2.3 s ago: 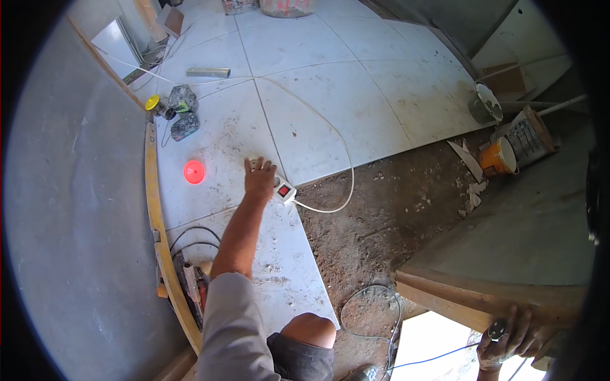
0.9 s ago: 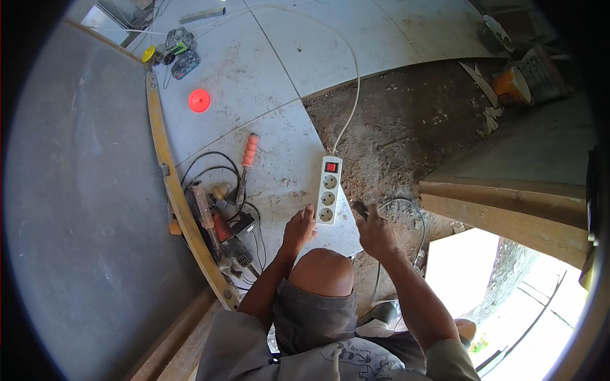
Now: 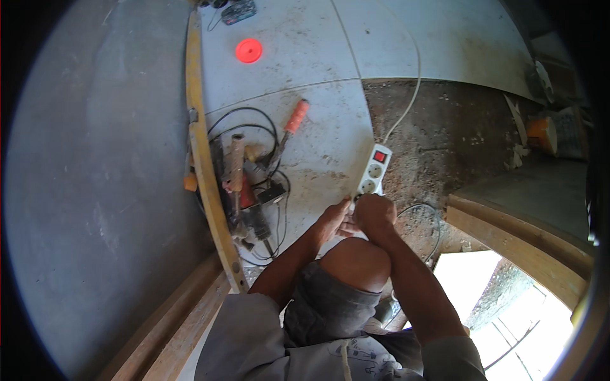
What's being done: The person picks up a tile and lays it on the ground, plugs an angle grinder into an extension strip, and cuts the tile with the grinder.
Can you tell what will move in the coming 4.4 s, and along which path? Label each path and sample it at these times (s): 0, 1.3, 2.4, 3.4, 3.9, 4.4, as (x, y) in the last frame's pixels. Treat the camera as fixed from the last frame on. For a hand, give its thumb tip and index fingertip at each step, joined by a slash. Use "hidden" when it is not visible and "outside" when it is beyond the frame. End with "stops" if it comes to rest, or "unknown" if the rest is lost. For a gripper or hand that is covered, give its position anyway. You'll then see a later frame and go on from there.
white power strip with red switch: (373, 176) (376, 177) (350, 163) (370, 169) stops
black plug with cord: (361, 199) (363, 201) (351, 189) (362, 202) (368, 209) (368, 209)
left hand: (347, 193)/(359, 216) (349, 192)/(374, 216) (307, 172)/(321, 193) (450, 293)/(440, 289) (419, 356)/(415, 351) outside
right hand: (360, 210)/(364, 212) (365, 210)/(370, 212) (346, 195)/(353, 194) (400, 376)/(393, 374) (395, 347)/(385, 347) (399, 343)/(395, 342)

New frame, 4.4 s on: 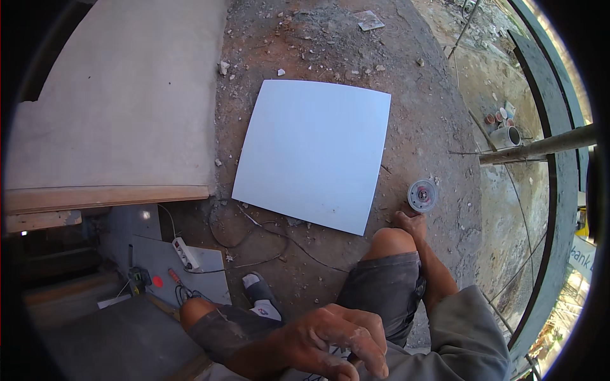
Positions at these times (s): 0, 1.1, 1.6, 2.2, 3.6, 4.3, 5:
red and black angle grinder: (416, 210) (436, 186) (431, 180) (431, 182) (428, 176) (426, 173) (423, 179)
left hand: (360, 366)/(377, 352) (148, 337)/(169, 350) (235, 335)/(259, 338) (325, 306)/(347, 301) (315, 246)/(314, 256) (317, 210)/(324, 207) (313, 207)/(317, 200)
right hand: (400, 213)/(409, 212) (421, 197)/(445, 178) (428, 192)/(439, 174) (427, 192)/(438, 177) (422, 185)/(427, 171) (422, 179)/(423, 168) (419, 187)/(423, 174)

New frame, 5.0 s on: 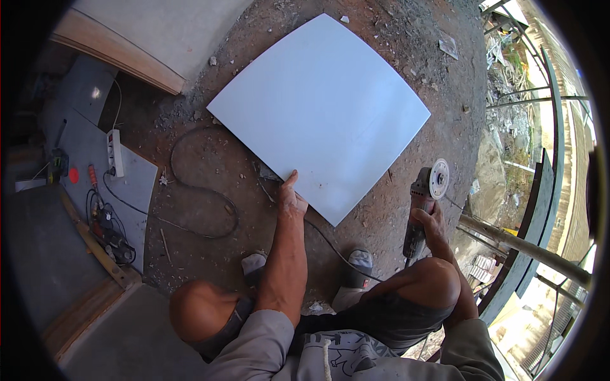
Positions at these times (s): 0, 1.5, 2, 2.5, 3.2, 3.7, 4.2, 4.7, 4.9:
red and black angle grinder: (422, 207) (385, 139) (406, 123) (439, 141) (456, 146) (468, 154) (458, 157) (450, 159) (451, 155)
left hand: (293, 168)/(299, 163) (389, 200)/(381, 169) (417, 195)/(382, 163) (428, 201)/(425, 185) (449, 201)/(441, 189) (463, 205)/(454, 190) (455, 204)/(447, 194) (449, 201)/(441, 197) (447, 201)/(440, 195)
right hand: (417, 212)/(421, 201) (395, 136)/(378, 138) (402, 124)/(401, 132) (456, 140)/(426, 131) (472, 151)/(446, 136) (478, 158)/(458, 146) (468, 161)/(447, 154) (462, 161)/(439, 154) (465, 157)/(438, 151)

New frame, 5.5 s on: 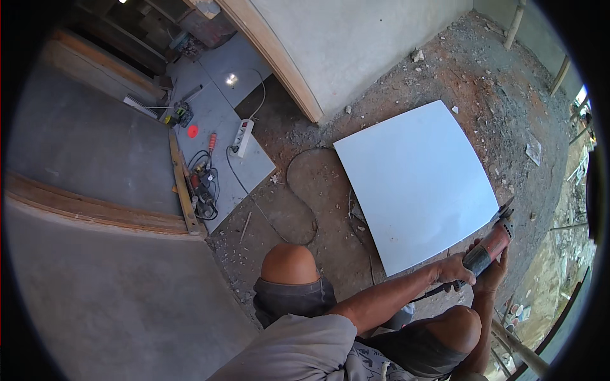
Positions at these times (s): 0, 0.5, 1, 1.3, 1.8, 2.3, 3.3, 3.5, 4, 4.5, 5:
red and black angle grinder: (493, 243) (470, 238) (464, 239) (465, 238) (463, 239) (464, 238) (483, 265) (482, 269) (481, 268) (487, 277) (487, 277)
left hand: (473, 281)/(473, 270) (453, 281)/(445, 260) (445, 282)/(436, 259) (449, 283)/(437, 253) (441, 284)/(429, 267) (440, 282)/(435, 274) (397, 231)/(393, 227) (399, 231)/(394, 228) (411, 254)/(405, 248) (419, 238)/(412, 232) (432, 238)/(426, 234)
right hand: (506, 246)/(486, 237) (476, 239)/(460, 241) (459, 245)/(453, 244) (463, 242)/(453, 246) (439, 262)/(447, 246) (444, 250)/(447, 242) (470, 267)/(476, 275) stops

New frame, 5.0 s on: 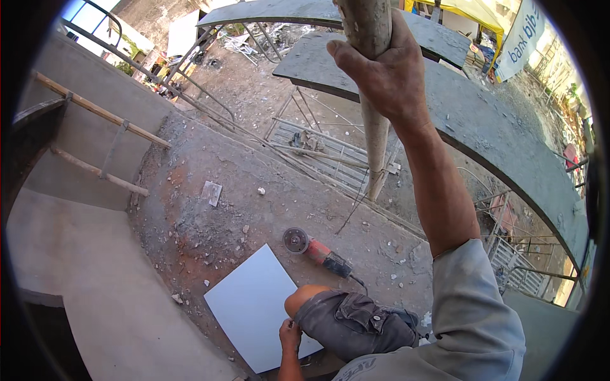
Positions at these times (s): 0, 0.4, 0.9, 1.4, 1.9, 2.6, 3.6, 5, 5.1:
left hand: (297, 319)/(297, 320) (297, 310)/(297, 311) (300, 324)/(300, 325) (299, 324)/(299, 326) (292, 325)/(292, 327) (298, 317)/(299, 319) (309, 315)/(308, 318) (255, 368)/(253, 365) (255, 373)/(254, 369)
right hand: (338, 48)/(364, 29) (338, 50)/(361, 35) (340, 54)/(362, 32) (337, 52)/(359, 31) (324, 55)/(354, 36) (332, 52)/(362, 35) (343, 52)/(363, 30) (248, 256)/(245, 244) (241, 283)/(236, 274)

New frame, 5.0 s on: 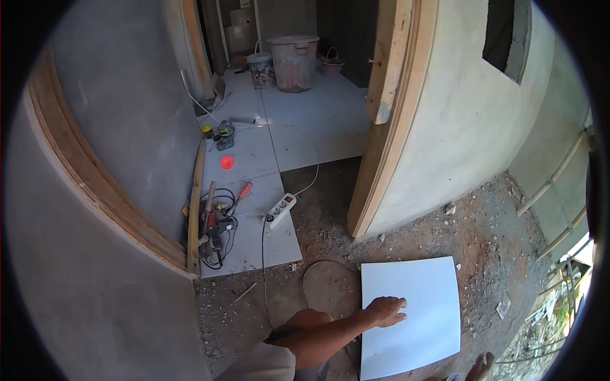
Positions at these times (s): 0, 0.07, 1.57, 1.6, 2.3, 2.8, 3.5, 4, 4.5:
red and black angle grinder: hidden hidden outside outside outside (484, 333) (458, 328) (455, 334) (448, 330)
left hand: (407, 315)/(403, 305) (404, 314)/(400, 304) (399, 337)/(399, 326) (400, 338)/(400, 327) (391, 344)/(392, 335) (427, 344)/(421, 339) (409, 347)/(408, 354) (413, 362)/(410, 341) (406, 364)/(404, 337)
right hand: (480, 358)/(484, 356) (469, 341)/(473, 336) outside outside outside (470, 332)/(465, 334) (448, 326)/(426, 319) (442, 330)/(437, 331) (431, 327)/(430, 330)

